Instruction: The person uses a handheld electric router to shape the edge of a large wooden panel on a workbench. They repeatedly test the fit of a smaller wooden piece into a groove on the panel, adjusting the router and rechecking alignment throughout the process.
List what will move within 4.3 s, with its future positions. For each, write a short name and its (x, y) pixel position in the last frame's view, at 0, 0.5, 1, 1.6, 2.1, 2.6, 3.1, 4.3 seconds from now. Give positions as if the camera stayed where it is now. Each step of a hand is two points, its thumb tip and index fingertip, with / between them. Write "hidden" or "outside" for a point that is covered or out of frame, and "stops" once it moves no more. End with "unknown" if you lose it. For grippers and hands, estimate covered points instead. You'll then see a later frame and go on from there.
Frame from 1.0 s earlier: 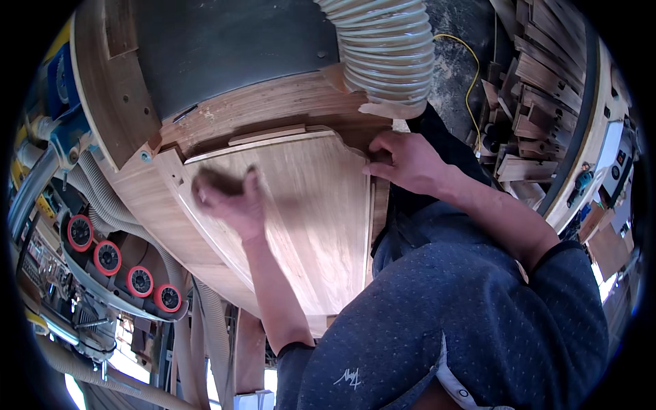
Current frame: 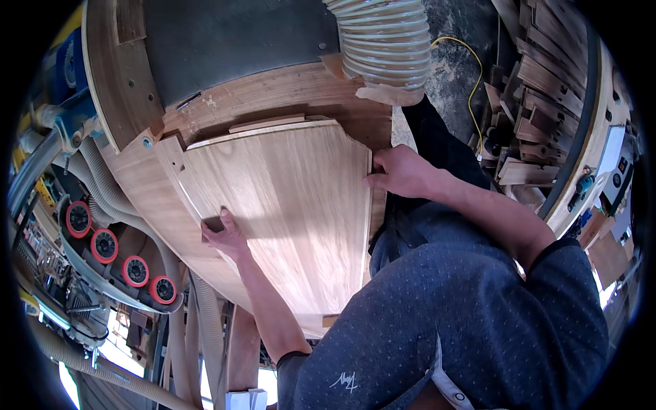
large light wooden panel with a curved corner: (292, 208) (289, 209) (287, 210) (290, 209) (284, 209) (304, 215) (319, 212) (308, 213)
left hand: (225, 208)/(201, 222) (225, 209)/(202, 222) (227, 211)/(203, 224) (226, 210)/(202, 224) (304, 142)/(246, 150) (291, 143)/(240, 153) (285, 147)/(236, 155) (285, 145)/(235, 153)
right hand: (369, 181)/(383, 173) (346, 150)/(343, 120) (332, 142)/(327, 120) (335, 139)/(335, 116) (335, 135)/(329, 101) (361, 148)/(350, 123) (362, 153)/(352, 131) unknown

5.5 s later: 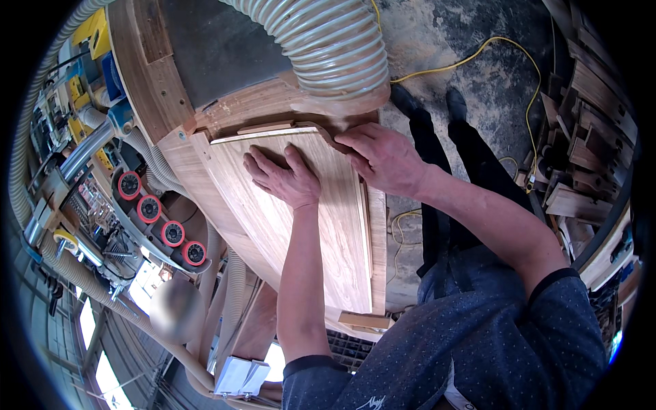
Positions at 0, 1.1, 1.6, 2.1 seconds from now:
right hand: (354, 157)/(342, 137) (380, 192)/(375, 157) (380, 200)/(370, 167) (384, 196)/(377, 172)

